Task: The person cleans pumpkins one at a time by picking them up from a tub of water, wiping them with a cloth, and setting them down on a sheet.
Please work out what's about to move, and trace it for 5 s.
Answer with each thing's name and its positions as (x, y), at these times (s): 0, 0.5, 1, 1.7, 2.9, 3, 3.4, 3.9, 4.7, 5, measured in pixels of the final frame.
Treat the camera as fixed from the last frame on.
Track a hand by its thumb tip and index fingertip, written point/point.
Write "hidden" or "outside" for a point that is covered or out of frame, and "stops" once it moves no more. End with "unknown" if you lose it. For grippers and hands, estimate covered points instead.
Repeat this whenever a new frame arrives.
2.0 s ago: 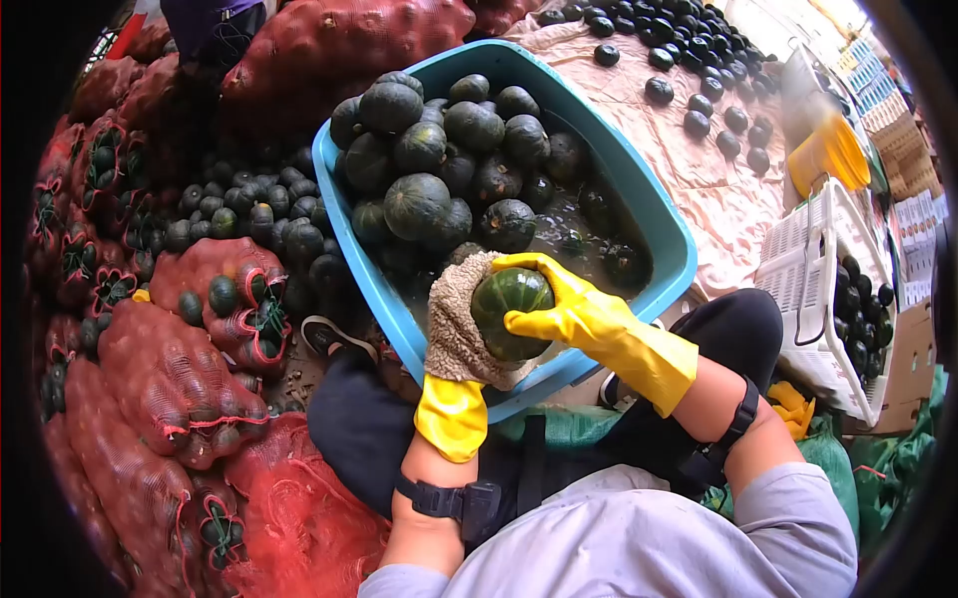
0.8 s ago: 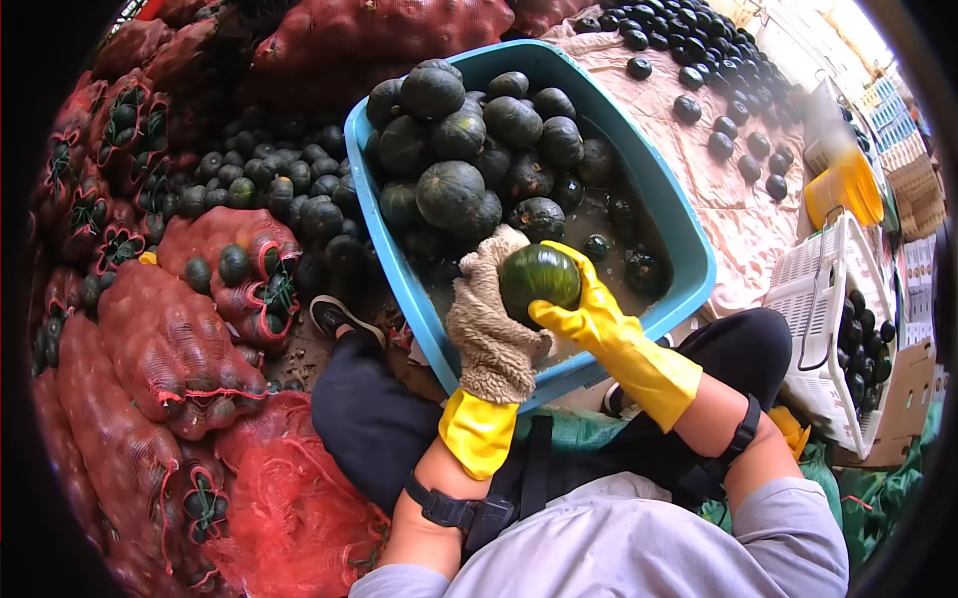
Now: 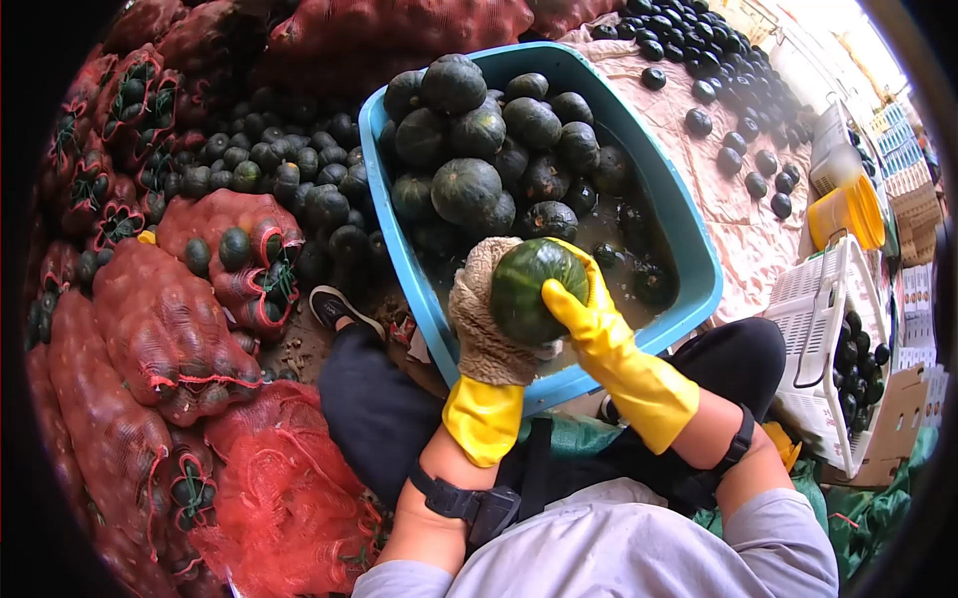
beige textured cloth: (482, 321) (505, 319) (502, 316) (509, 323) (506, 324) (504, 321) (512, 328) (500, 312) (544, 316) (532, 326)
dark green pumpkin: (537, 290) (547, 266) (568, 280) (578, 272) (582, 271) (578, 272) (558, 287) (558, 331) (580, 311) (599, 313)
left hand: (563, 295)/(533, 250) (556, 280)/(524, 242) (544, 287)/(523, 245) (552, 308)/(522, 232) (545, 304)/(537, 245) (546, 297)/(540, 258) (581, 304)/(556, 256) (583, 310)/(572, 269) (588, 322)/(571, 306) (570, 318)/(576, 293)
right hand: (538, 292)/(554, 239) (531, 283)/(560, 226) (609, 253)/(562, 247) (624, 247)/(568, 237) (638, 237)/(566, 234) (620, 250)/(565, 234) (537, 313)/(561, 250) (591, 313)/(549, 272) (572, 323)/(579, 286) (599, 302)/(589, 269)

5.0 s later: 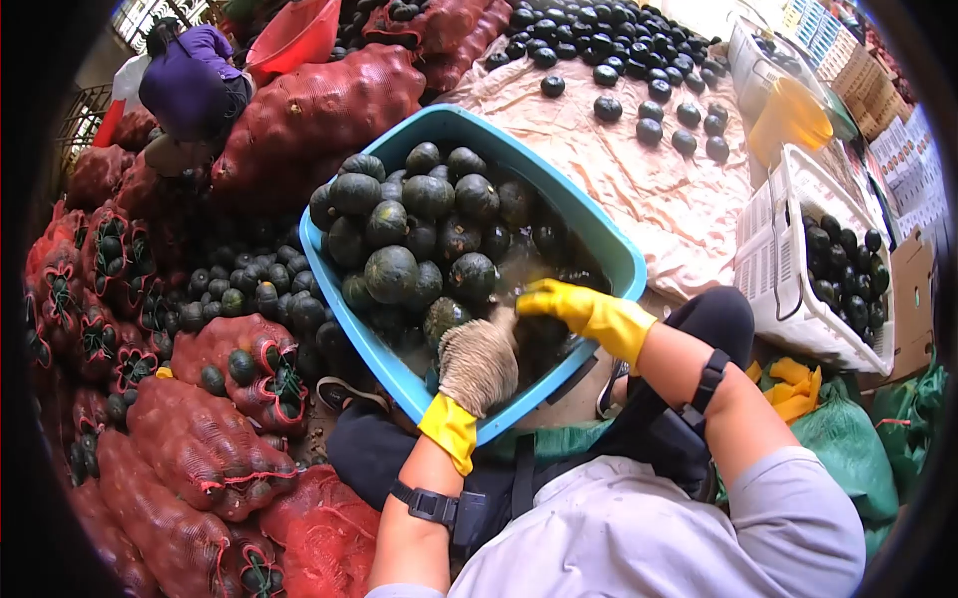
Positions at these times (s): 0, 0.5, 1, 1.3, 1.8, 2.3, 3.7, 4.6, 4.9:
beige textured cloth: (477, 363) (453, 369) (461, 380) (461, 384) (474, 379) (448, 356) (436, 366) (433, 371) (445, 369)
dark green pumpkin: (539, 332) (514, 343) hidden hidden hidden hidden hidden hidden hidden
dark green pumpkin: (473, 275) (473, 275) (473, 275) (479, 286) (531, 339) (475, 365) (473, 349) (466, 342) (475, 343)
left hand: (507, 347)/(507, 324) (499, 345)/(495, 313) (484, 359)/(487, 342) (486, 358)/(486, 342) (496, 346)/(490, 339) (516, 337)/(492, 310) (496, 336)/(480, 315) (471, 326)/(464, 313) (509, 352)/(485, 336)
right hand: (534, 323)/(518, 298) (522, 296)/(496, 308) (456, 249)/(448, 231) (480, 312)/(469, 273) (512, 350)/(512, 317) (461, 363)/(460, 326) (472, 362)/(458, 315) (465, 369)/(462, 315) (475, 375)/(456, 320)

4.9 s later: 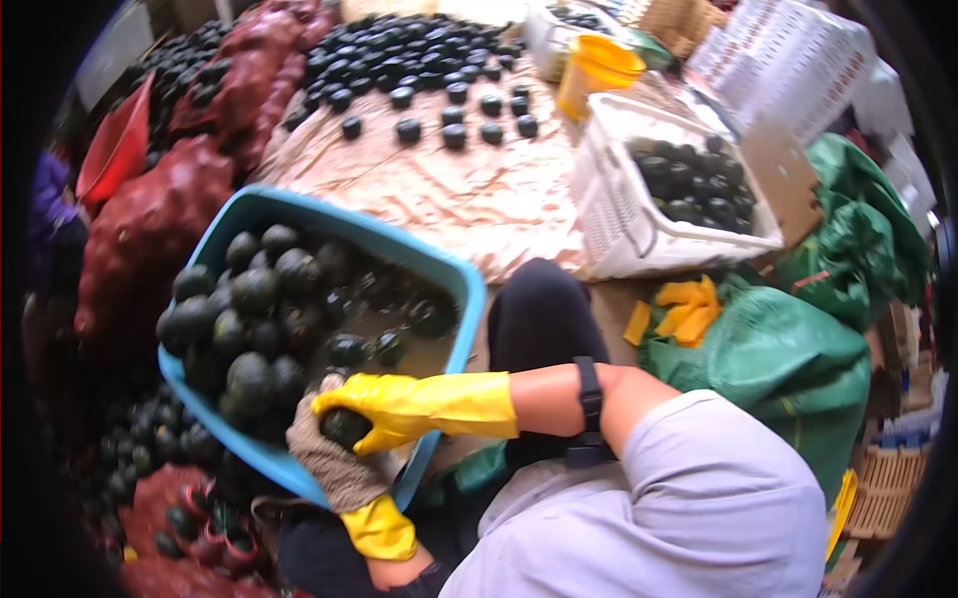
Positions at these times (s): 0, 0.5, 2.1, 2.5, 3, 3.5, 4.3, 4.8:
beige textured cloth: (329, 456) (341, 466) (360, 454) (334, 464) (327, 470) (333, 469) (347, 448) (324, 462)
dark green pumpkin: (344, 420) (633, 155) hidden hidden hidden hidden hidden hidden
dark green pumpkin: (346, 351) (346, 351) (340, 383) (347, 440) (345, 443) (344, 432) (353, 405) (357, 439)
left hand: (380, 415)/(349, 410) (311, 430)/(325, 446) (401, 421)/(333, 385) (368, 421)/(341, 404) (376, 429)/(335, 407) (373, 420)/(331, 404) (359, 424)/(320, 388) (383, 432)/(347, 400)
right hand: (360, 449)/(318, 405) (512, 159)/(495, 146) (329, 399)/(325, 357) (335, 446)/(316, 427) (349, 459)/(321, 417) (357, 452)/(317, 415) (356, 428)/(330, 380) (360, 454)/(334, 414)

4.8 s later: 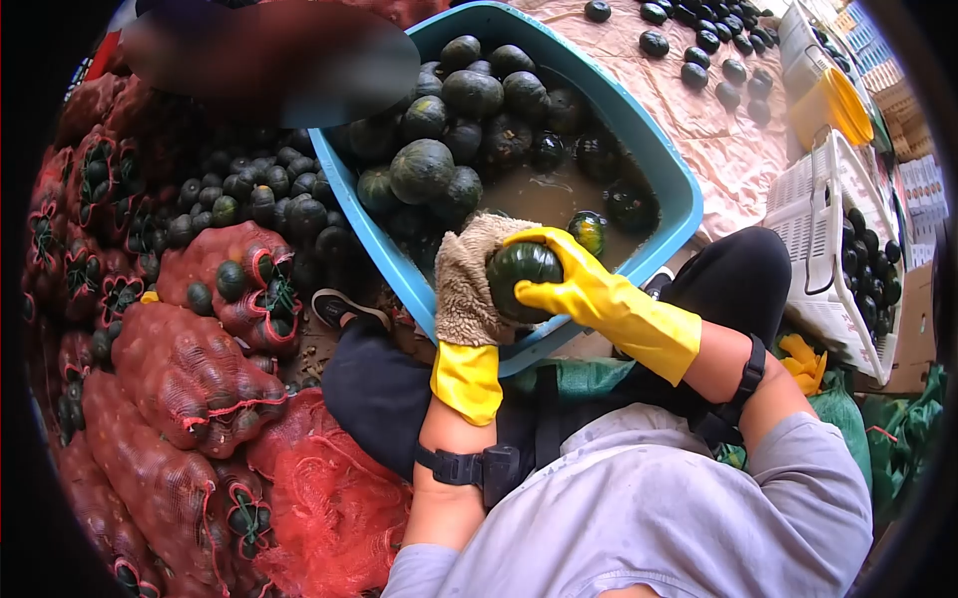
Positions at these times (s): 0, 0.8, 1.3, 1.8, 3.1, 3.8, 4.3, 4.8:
beige textured cloth: (470, 284) (491, 288) (470, 293) (464, 291) (470, 295) (479, 290) (484, 293) (498, 288)
dark green pumpkin: (524, 280) (531, 235) (514, 270) (517, 278) (534, 212) (545, 214) (754, 121) hidden
left hand: (553, 287)/(541, 235) (538, 279)/(501, 208) (554, 294)/(530, 226) (548, 268)/(514, 222) (485, 240)/(487, 237) (508, 258)/(510, 242) (539, 265)/(512, 265) (490, 224)/(500, 238)
right hand: (515, 296)/(508, 242) (532, 232)/(539, 197) (506, 283)/(502, 232) (522, 309)/(496, 244) (565, 166)/(501, 199) (526, 230)/(521, 166) (785, 108)/(755, 93) (569, 258)/(567, 234)

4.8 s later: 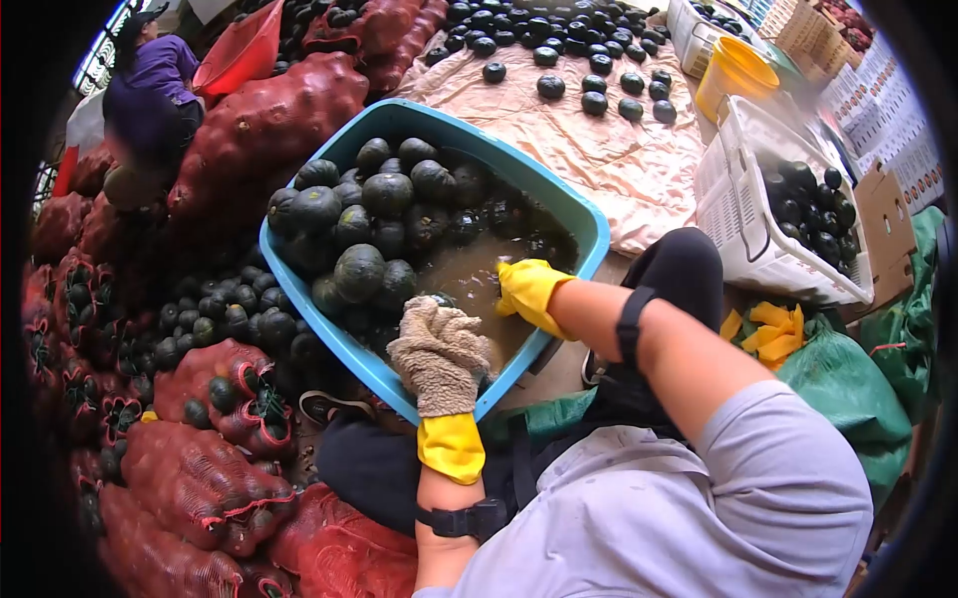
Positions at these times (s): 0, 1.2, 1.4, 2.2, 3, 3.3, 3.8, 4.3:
beige textured cloth: (440, 354) (440, 344) (435, 342) (415, 349) (408, 358) (413, 356) (399, 358) (412, 359)
green pumpkin with yellow patch: (516, 296) (458, 299) (453, 297) (456, 334) (445, 331) (448, 326) (442, 336) (443, 327)
left hand: (420, 303)/(430, 312) (485, 309)/(444, 281) (496, 294)/(464, 273) (487, 335)/(452, 293) (469, 331)/(432, 291) (465, 321)/(424, 281) (454, 321)/(421, 286) (462, 331)/(428, 297)
right hand: (505, 313)/(499, 292) (436, 304)/(440, 271) (439, 314)/(438, 272) (441, 321)/(429, 300) (443, 346)/(429, 299) (454, 350)/(436, 283) (443, 355)/(425, 301) (433, 325)/(428, 296)

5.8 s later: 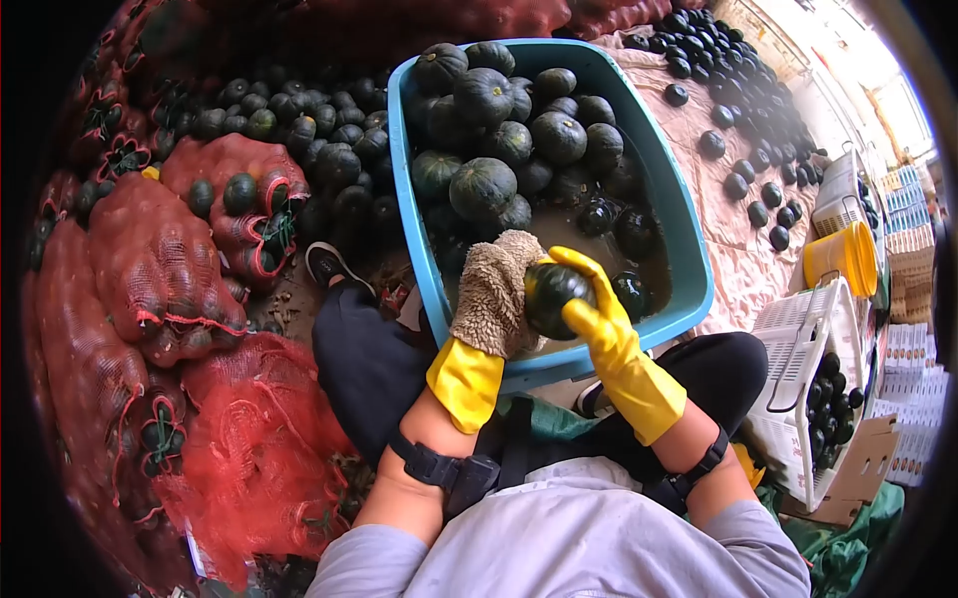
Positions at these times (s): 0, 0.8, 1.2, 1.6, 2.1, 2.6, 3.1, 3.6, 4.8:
beige textured cloth: (494, 295) (510, 297) (526, 295) (541, 303) (519, 293) (517, 292) (501, 289) (524, 305) (548, 329)
green pumpkin with yellow patch: (558, 299) (802, 94) hidden hidden hidden hidden hidden hidden hidden
dark green pumpkin: (627, 293) (627, 293) (595, 278) (581, 272) (559, 279) (558, 290) (549, 298) (565, 295) (540, 268)
left hand: (549, 309)/(550, 265) (530, 251)/(545, 255) (571, 288)/(562, 258) (610, 317)/(612, 264) (565, 291)/(553, 227) (584, 285)/(575, 248) (573, 298)/(558, 249) (582, 302)/(577, 244) (590, 331)/(587, 323)
right hand: (566, 309)/(555, 255) (654, 241)/(650, 227) (587, 280)/(583, 256) (562, 282)/(581, 240) (546, 274)/(557, 237) (555, 307)/(568, 246) (562, 304)/(564, 255) (555, 312)/(577, 255) (617, 278)/(623, 229)

